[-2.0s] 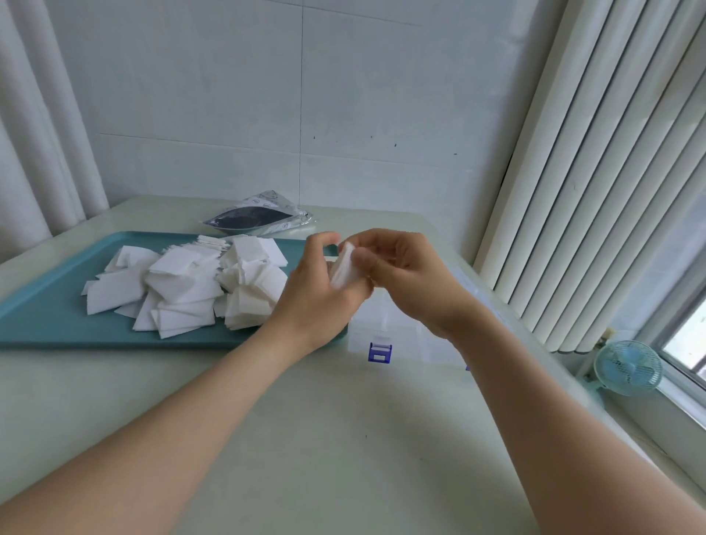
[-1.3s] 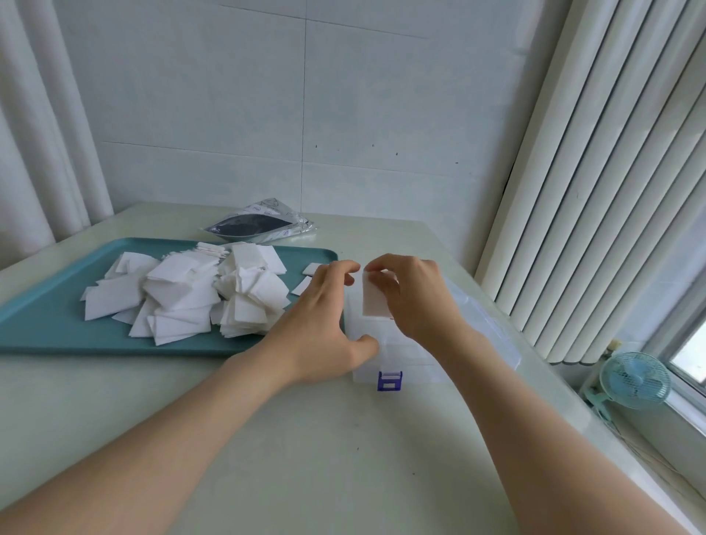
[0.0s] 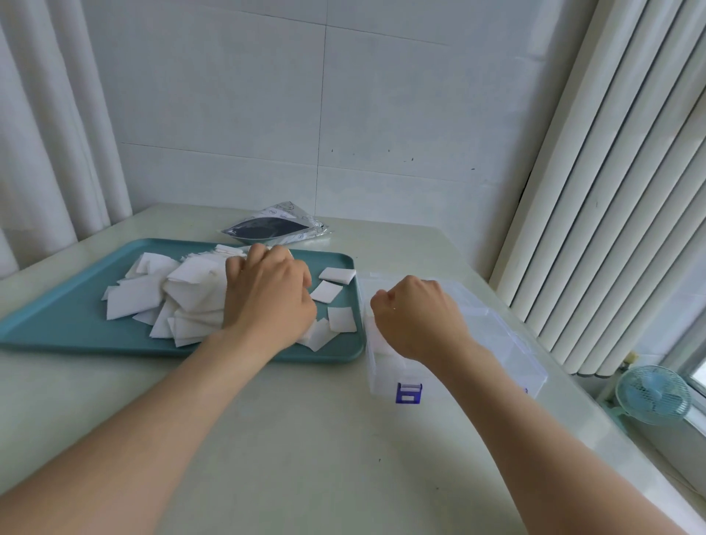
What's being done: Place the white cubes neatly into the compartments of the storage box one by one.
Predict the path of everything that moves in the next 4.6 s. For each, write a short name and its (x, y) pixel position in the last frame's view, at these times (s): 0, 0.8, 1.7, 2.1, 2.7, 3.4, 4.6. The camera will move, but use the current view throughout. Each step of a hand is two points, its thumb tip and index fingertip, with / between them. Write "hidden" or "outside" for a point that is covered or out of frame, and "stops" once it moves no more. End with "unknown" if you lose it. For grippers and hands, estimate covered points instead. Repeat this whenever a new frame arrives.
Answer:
small stack of white pads: hidden (301, 265) (315, 254) (338, 279) (337, 279) (343, 277) (315, 249)
left hand: (292, 287)/(308, 284) (300, 272)/(294, 271) (322, 252)/(325, 235) (346, 275)/(359, 264) (334, 272)/(347, 274) (345, 271)/(361, 272) (320, 256)/(337, 271)
right hand: (391, 296)/(407, 319) (315, 326)/(329, 327) (366, 275)/(337, 262) (375, 273)/(357, 264) (367, 275)/(365, 273) (369, 272)/(368, 264) (369, 285)/(350, 262)

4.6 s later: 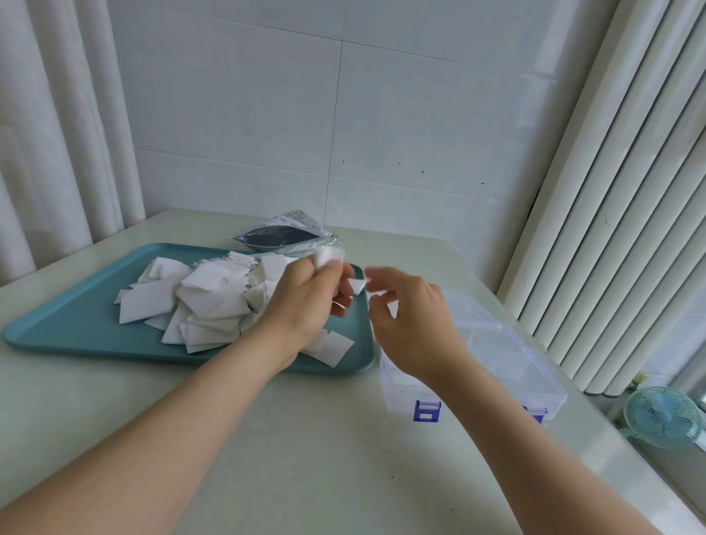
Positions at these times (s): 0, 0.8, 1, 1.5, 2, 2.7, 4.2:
small stack of white pads: (329, 259) (316, 264) (328, 270) (356, 286) (374, 291) (373, 294) (393, 334)
white square pad: (334, 349) (353, 328) (378, 286) hidden hidden hidden hidden
left hand: (334, 266)/(350, 282) (315, 266)/(332, 276) (315, 270)/(327, 274) (361, 282)/(372, 277) (356, 287)/(380, 280) (365, 279)/(383, 286) (398, 345)/(391, 330)
right hand: (382, 297)/(363, 273) (357, 322)/(348, 327) (372, 277)/(367, 279) (357, 281)/(364, 276) (366, 287)/(386, 269) (386, 275)/(389, 279) (391, 317)/(401, 316)

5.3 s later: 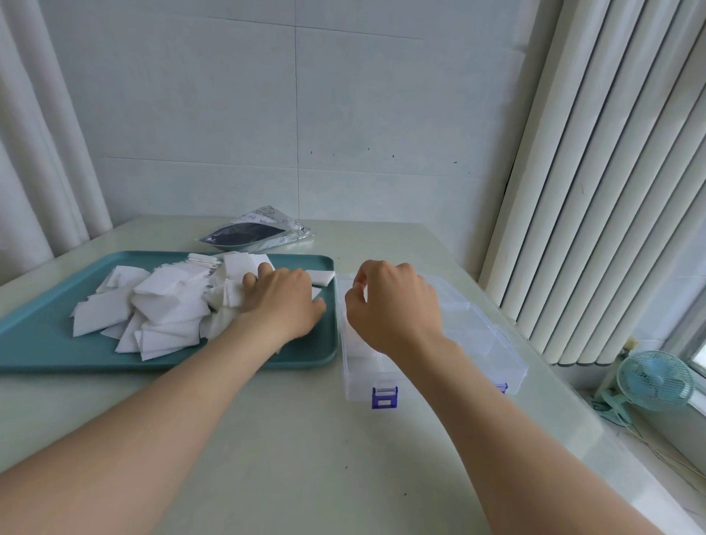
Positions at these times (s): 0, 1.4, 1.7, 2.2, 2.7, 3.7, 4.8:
small stack of white pads: (320, 277) (340, 272) (336, 259) (326, 276) (323, 282) (351, 266) (357, 327)
left hand: (314, 294)/(294, 299) (320, 285)/(322, 271) (319, 271)/(317, 272) (338, 281)/(332, 270) (342, 289)/(338, 286) (344, 290)/(342, 258) (335, 314)/(352, 310)
right hand: (365, 285)/(365, 285) (363, 286)/(364, 288) (366, 283)/(366, 275) (316, 302)/(326, 240) (299, 316)/(309, 259) (373, 249)/(355, 247) (348, 310)/(371, 314)

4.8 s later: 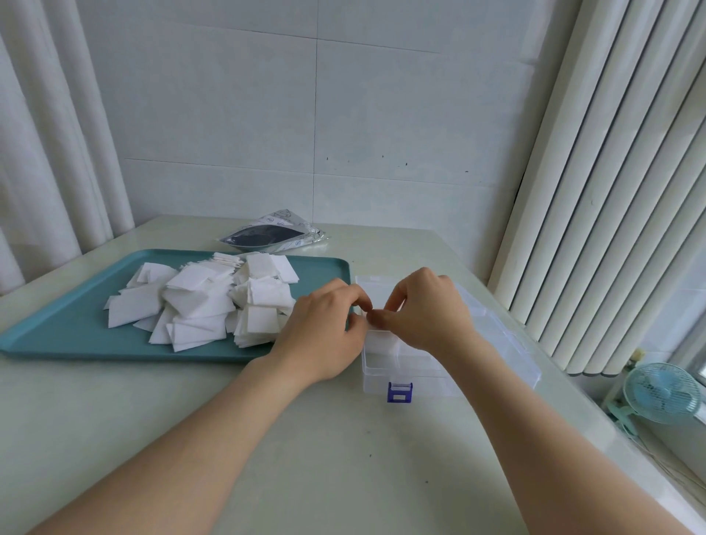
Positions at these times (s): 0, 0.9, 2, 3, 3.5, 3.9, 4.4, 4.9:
small stack of white pads: hidden hidden (284, 257) (272, 251) (327, 268) (262, 245) (270, 255) (281, 246)
white square pad: hidden hidden (291, 337) (317, 290) hidden hidden hidden hidden
white square pad: hidden hidden hidden hidden hidden hidden (292, 333) (330, 271)
left hand: (356, 313)/(372, 310) (292, 310)/(286, 300) (274, 262)/(278, 258) (285, 259)/(292, 248) (329, 228)/(356, 254) (275, 250)/(289, 255) (280, 262)/(295, 266) (286, 255)/(308, 258)
right hand: (368, 311)/(389, 314) (363, 301)/(349, 309) (287, 331)/(302, 332) (344, 281)/(338, 287) (348, 274)/(345, 270) (294, 329)/(305, 327) (325, 337)/(317, 343) (357, 273)/(358, 281)

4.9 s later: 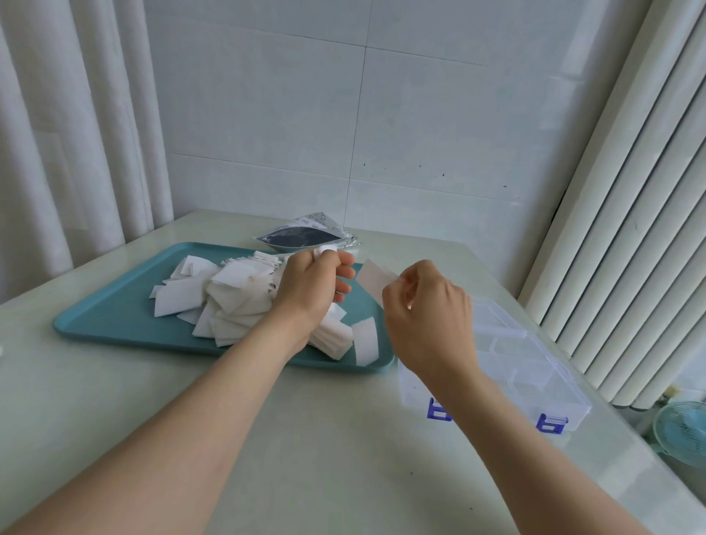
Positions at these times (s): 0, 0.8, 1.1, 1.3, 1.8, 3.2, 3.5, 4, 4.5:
small stack of white pads: (325, 252) (372, 269) (374, 270) (364, 278) (319, 256) (295, 254) (299, 258) (320, 265) (356, 271)
white square pad: (375, 280) (392, 264) hidden hidden hidden hidden hidden hidden hidden
white square pad: (365, 341) (365, 341) (365, 341) (365, 341) hidden hidden (336, 322) (372, 275) hidden
left hand: (330, 261)/(351, 265) (368, 266)/(379, 258) (370, 273)/(383, 261) (376, 244)/(394, 263) (344, 261)/(345, 261) (314, 259)/(326, 261) (316, 262)/(330, 268) (333, 231)/(351, 246) (384, 260)/(401, 256)
right hand: (403, 284)/(403, 292) (412, 270)/(408, 278) (383, 284)/(383, 291) (380, 288)/(376, 292) (343, 333)/(360, 330) (331, 326)/(339, 328) (365, 336)/(360, 347) (395, 291)/(382, 265) (375, 273)/(382, 266)

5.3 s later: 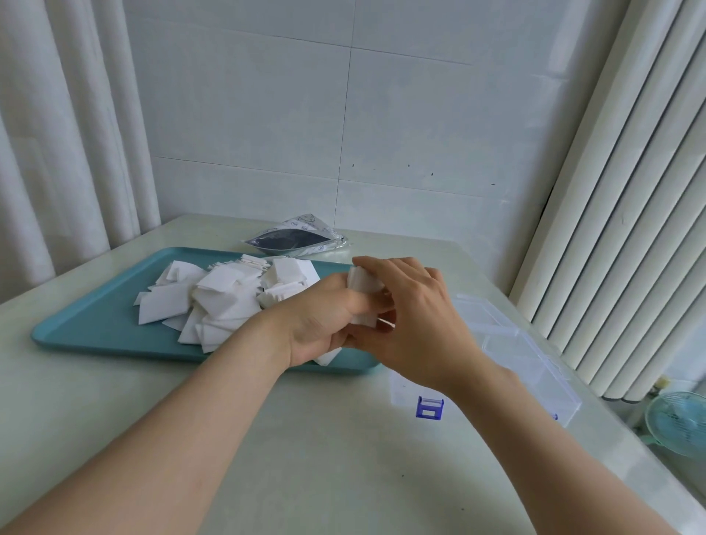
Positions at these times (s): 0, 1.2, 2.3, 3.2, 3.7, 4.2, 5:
small stack of white pads: (364, 293) (430, 348) hidden hidden hidden hidden hidden
small stack of white pads: (328, 356) (328, 356) hidden (378, 301) (312, 257) (324, 279) (343, 313)
left hand: (395, 309)/(403, 309) (396, 330)/(427, 341) (350, 338)/(332, 329) (372, 281)/(386, 276) (317, 266)/(338, 258) (328, 314)/(314, 294) (369, 319)/(347, 322)
right hand: (343, 331)/(353, 264) (449, 333)/(451, 321) (379, 312)/(385, 321) (362, 323)/(361, 257) (352, 319)/(357, 283) (356, 331)/(355, 328) (391, 312)/(385, 287)

